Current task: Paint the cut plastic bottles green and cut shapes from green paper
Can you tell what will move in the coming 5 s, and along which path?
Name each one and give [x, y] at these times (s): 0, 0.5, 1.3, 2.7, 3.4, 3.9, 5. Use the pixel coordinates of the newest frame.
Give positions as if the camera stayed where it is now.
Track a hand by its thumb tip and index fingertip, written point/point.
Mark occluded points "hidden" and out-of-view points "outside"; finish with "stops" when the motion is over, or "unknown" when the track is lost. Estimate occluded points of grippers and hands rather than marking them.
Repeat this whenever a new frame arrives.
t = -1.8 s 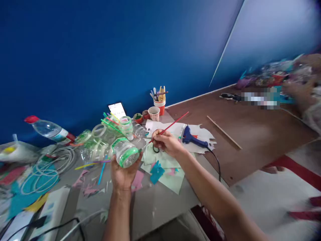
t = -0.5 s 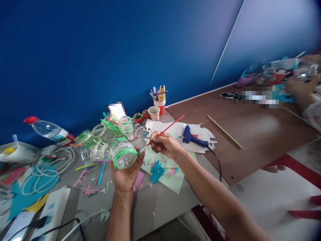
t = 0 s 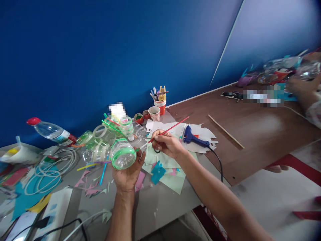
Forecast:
cut clear bottle section with green bands: [123, 155] [119, 155] [115, 156] [121, 151] stops
long red paintbrush: [165, 132] [161, 135] [157, 140] [161, 134] [160, 137] [164, 143] [165, 144]
left hand: [115, 157]/[128, 147] [117, 157]/[126, 147] [113, 160]/[121, 147] [109, 156]/[125, 147] [112, 155]/[122, 149] stops
right hand: [155, 138]/[154, 138] [151, 141]/[151, 142] [148, 144]/[147, 143] [148, 140]/[149, 143] [146, 141]/[147, 144] [142, 148]/[141, 149] [142, 148]/[142, 149]

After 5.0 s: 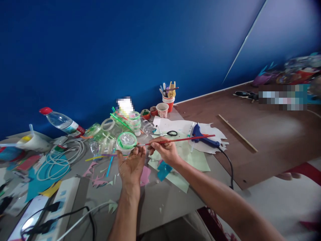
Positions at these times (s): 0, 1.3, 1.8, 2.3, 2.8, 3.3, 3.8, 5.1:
cut clear bottle section with green bands: [126, 143] [127, 143] [123, 145] [126, 146] [131, 145] [131, 147] [131, 147] hidden
long red paintbrush: [176, 141] [173, 139] [175, 132] [187, 113] [160, 91] [146, 99] [150, 93] [182, 161]
left hand: [117, 149]/[130, 144] [122, 148]/[130, 144] [120, 148]/[126, 148] [129, 148]/[123, 145] [133, 148]/[124, 145] stops
right hand: [152, 143]/[151, 144] [153, 141]/[152, 142] [158, 134]/[157, 137] [162, 117]/[163, 120] [149, 103]/[148, 106] [145, 108]/[143, 109] [146, 103]/[145, 105] [155, 156]/[150, 156]

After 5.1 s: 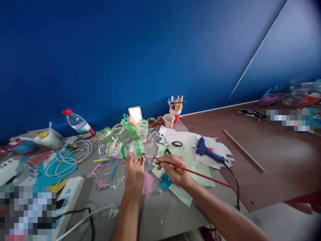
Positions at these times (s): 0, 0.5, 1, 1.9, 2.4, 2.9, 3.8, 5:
cut clear bottle section with green bands: hidden hidden [134, 149] [137, 149] [136, 149] [137, 149] [136, 150] [140, 153]
long red paintbrush: [188, 171] [184, 181] [183, 182] [189, 181] [188, 180] [188, 175] [190, 163] [193, 148]
right hand: [162, 163]/[157, 162] [160, 167]/[154, 165] [160, 168]/[154, 167] [163, 169]/[156, 169] [164, 169]/[157, 170] [163, 166]/[157, 168] [167, 161]/[163, 163] [173, 152]/[170, 151]

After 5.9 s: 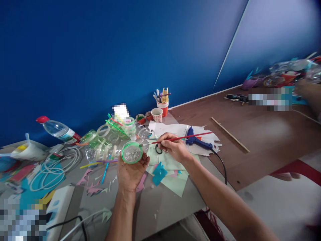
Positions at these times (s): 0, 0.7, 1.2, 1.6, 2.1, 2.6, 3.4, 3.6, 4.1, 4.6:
left hand: [123, 152]/[136, 150] [127, 151]/[133, 147] [128, 150]/[133, 148] [127, 150]/[133, 147] [128, 149]/[134, 148] [128, 149]/[135, 148] [127, 150]/[134, 147] [128, 150]/[132, 148] [128, 151]/[130, 152] [133, 152]/[130, 154]
right hand: [162, 142]/[160, 142] [159, 145]/[157, 145] [162, 143]/[159, 143] [163, 141]/[162, 140] [162, 143]/[160, 143] [160, 145]/[158, 145] [156, 151]/[155, 151] [160, 146]/[158, 146] [157, 149]/[156, 149] [165, 137]/[164, 137]

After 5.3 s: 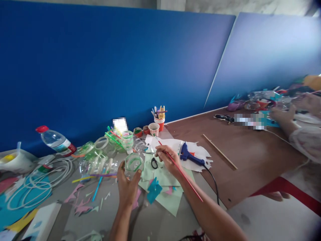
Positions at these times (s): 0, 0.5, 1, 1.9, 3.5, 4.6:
cut clear bottle section with green bands: [134, 164] [133, 165] [127, 165] [127, 164] [131, 163] [123, 159]
long red paintbrush: [178, 167] [170, 177] [161, 151] [146, 136] [134, 140] [159, 147]
cut bottle top with white neck: [128, 141] [128, 141] [128, 141] [128, 141] [128, 139] [134, 144]
left hand: [140, 170]/[127, 160] [140, 170]/[127, 162] [130, 167]/[118, 164] [129, 167]/[119, 163] [134, 167]/[124, 161] [121, 168]/[122, 159]
right hand: [159, 153]/[156, 150] [153, 159]/[148, 157] [148, 139]/[144, 135] [136, 134]/[133, 128] [125, 140]/[126, 126] [135, 145]/[135, 125]

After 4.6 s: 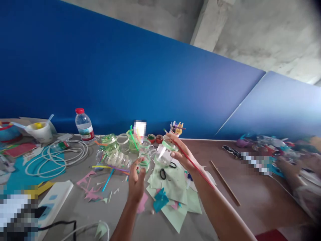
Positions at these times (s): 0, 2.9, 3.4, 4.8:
long red paintbrush: [191, 161] hidden [181, 158] [183, 157]
cut bottle top with white neck: [165, 151] [139, 163] [144, 163] [146, 165]
left hand: [143, 168]/[142, 159] [134, 166]/[136, 165] [142, 165]/[140, 162] [146, 167]/[142, 165]

